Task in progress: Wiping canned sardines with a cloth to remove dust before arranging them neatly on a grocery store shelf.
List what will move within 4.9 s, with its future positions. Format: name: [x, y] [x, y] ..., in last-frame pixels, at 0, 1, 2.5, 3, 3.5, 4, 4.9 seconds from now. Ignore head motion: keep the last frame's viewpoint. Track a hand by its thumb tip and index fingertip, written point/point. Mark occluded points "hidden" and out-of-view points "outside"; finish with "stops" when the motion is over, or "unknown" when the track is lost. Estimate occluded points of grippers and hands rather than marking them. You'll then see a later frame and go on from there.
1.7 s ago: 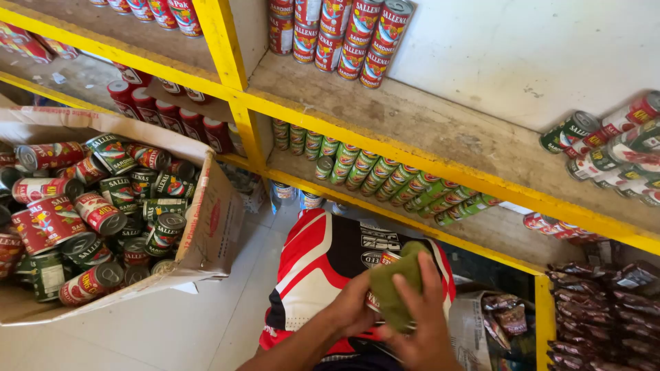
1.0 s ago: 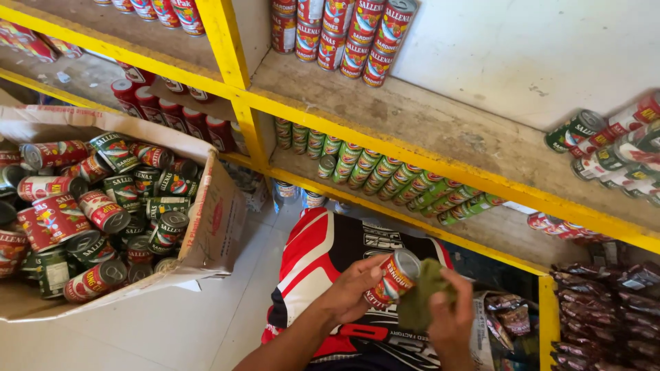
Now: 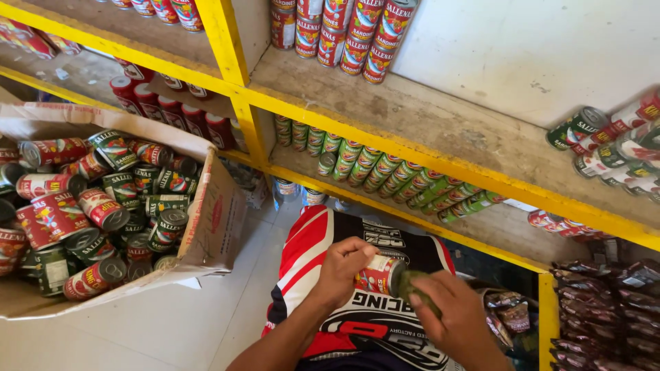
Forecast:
red sardine can: [377, 275] [385, 275] [388, 269] [386, 272] [388, 292] [400, 278] [393, 293]
green cloth: [417, 289] [422, 291] [445, 289] [416, 275] [417, 312] [426, 310] [416, 283]
left hand: [369, 252]/[375, 254] [377, 255]/[380, 260] [378, 247]/[382, 257] [391, 265]/[389, 267] [379, 266]/[397, 285] [394, 293]/[377, 240] [389, 262]/[409, 285]
right hand: [414, 300]/[411, 282] [420, 299]/[413, 287] [453, 288]/[459, 271] [410, 280]/[411, 255] [400, 313]/[412, 292] [441, 283]/[415, 263] [405, 284]/[414, 249]

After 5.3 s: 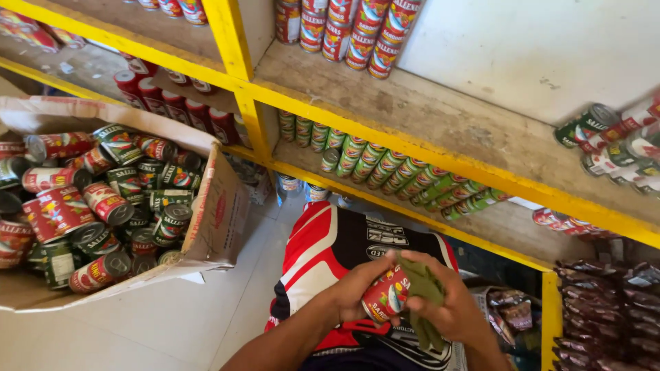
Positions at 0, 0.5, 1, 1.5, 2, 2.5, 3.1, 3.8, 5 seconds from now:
red sardine can: [388, 294] [414, 281] [412, 290] [418, 300] [406, 258] [411, 275] [416, 281] [410, 302] [423, 296]
green cloth: [424, 299] [444, 299] [449, 305] [455, 301] [411, 298] [437, 273] [469, 286] [445, 314] [450, 317]
left hand: [390, 251]/[411, 279] [403, 279]/[406, 270] [393, 265]/[408, 285] [400, 281]/[406, 282] [394, 255]/[407, 255] [405, 269]/[411, 262] [403, 266]/[423, 273] [410, 280]/[421, 301] [407, 283]/[415, 284]
right hand: [408, 304]/[404, 258] [441, 295]/[445, 259] [437, 302]/[441, 269] [446, 295]/[436, 264] [392, 318]/[402, 281] [428, 281]/[447, 250] [500, 267]/[466, 255] [426, 321]/[424, 268] [439, 315]/[444, 276]

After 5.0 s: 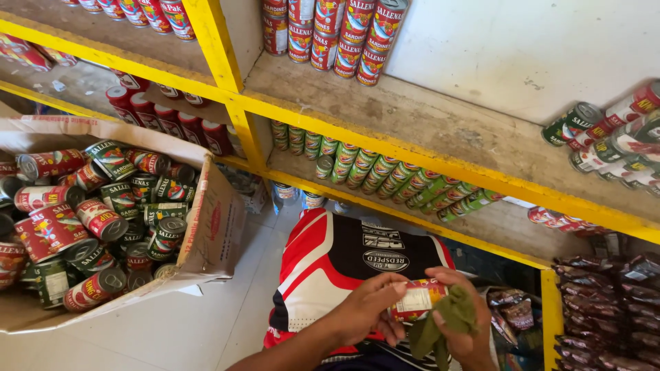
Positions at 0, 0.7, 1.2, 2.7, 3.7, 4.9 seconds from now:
red sardine can: [418, 299] [406, 302] [408, 276] [394, 287] [392, 294] [379, 276]
green cloth: [445, 319] [432, 290] [410, 299] [420, 275] [414, 270] [405, 271]
left hand: [401, 287]/[410, 288] [400, 281]/[415, 275] [392, 268]/[404, 256] [386, 257]/[410, 270] [384, 260]/[407, 270] [377, 255]/[391, 239]
right hand: [435, 318]/[438, 278] [426, 297]/[441, 246] [398, 313]/[399, 280] [407, 289]/[417, 260] [403, 280]/[410, 254] [395, 285]/[394, 260]

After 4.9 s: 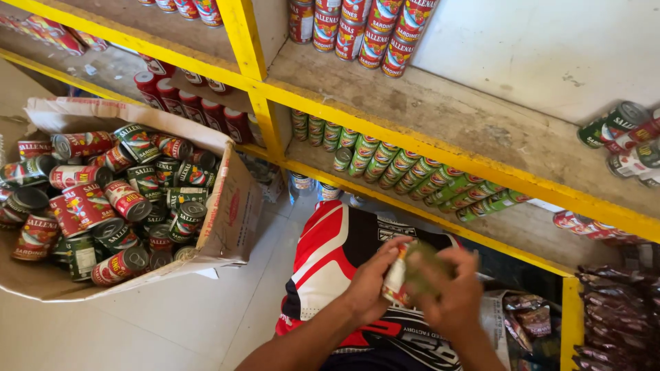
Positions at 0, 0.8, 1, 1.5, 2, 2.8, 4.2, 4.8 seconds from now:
red sardine can: [398, 274] [405, 281] [406, 290] [407, 283] [408, 286] [412, 268] [429, 283] [402, 264]
green cloth: [425, 271] [415, 315] [442, 278] [436, 296] [450, 294] [426, 301] [454, 315] [428, 321]
left hand: [397, 253]/[412, 238] [394, 256]/[415, 250] [394, 258]/[415, 254] [400, 257]/[417, 245] [397, 251]/[422, 249] [411, 264]/[398, 257] [429, 309]/[420, 261] [376, 236]/[416, 248]
right hand: [414, 284]/[415, 259] [402, 327]/[403, 304] [440, 284]/[443, 257] [431, 307]/[435, 278] [448, 297]/[451, 273] [404, 296]/[451, 268] [464, 297]/[452, 273] [425, 305]/[426, 283]

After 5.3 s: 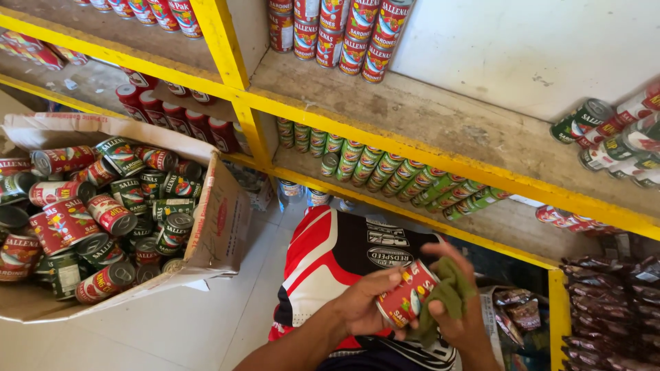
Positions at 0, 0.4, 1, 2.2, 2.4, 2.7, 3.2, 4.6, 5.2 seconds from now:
red sardine can: [407, 294] [414, 287] [421, 288] [403, 270] [407, 271] [398, 289] [401, 288] [393, 282] [401, 285]
green cloth: [445, 297] [441, 311] [452, 311] [402, 301] [408, 301] [417, 288] [427, 264] [425, 285] [432, 284]
left hand: [398, 276]/[416, 280] [417, 308]/[414, 275] [405, 316]/[429, 298] [386, 256]/[396, 240] [393, 270]/[405, 249] [390, 271]/[402, 258] [389, 267]/[400, 252] [368, 258]/[400, 287] [393, 291]/[394, 266]
right hand: [430, 303]/[434, 250] [435, 295]/[427, 269] [455, 284]/[440, 263] [388, 323]/[392, 291] [402, 302]/[403, 275] [415, 284]/[424, 253] [437, 239]/[432, 221] [420, 280]/[420, 253] [432, 275]/[420, 256]

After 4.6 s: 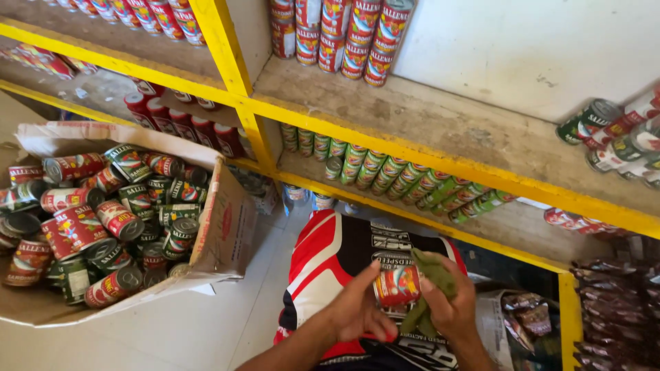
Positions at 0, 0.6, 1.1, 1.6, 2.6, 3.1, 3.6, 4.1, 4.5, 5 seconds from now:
red sardine can: [398, 285] [406, 289] [411, 297] [403, 278] [412, 292] [404, 270] [414, 294] [412, 279] [411, 281] [420, 280]
green cloth: [430, 289] [437, 288] [440, 292] [424, 280] [443, 267] [442, 306] [436, 309] [442, 306] [441, 308] [442, 297]
left hand: [372, 261]/[405, 291] [398, 295]/[398, 270] [414, 327]/[419, 283] [395, 267]/[406, 262] [404, 285]/[410, 272] [400, 278]/[390, 250] [401, 280]/[403, 279] [413, 294]/[404, 265] [403, 275]/[403, 263] [419, 290]/[413, 268]
right hand: [425, 284]/[425, 257] [437, 279]/[424, 260] [435, 281]/[423, 266] [422, 292]/[435, 256] [447, 259]/[454, 235] [473, 303]/[457, 284] [430, 312]/[441, 278] [444, 296]/[442, 264] [437, 306]/[444, 263] [442, 285]/[441, 258]

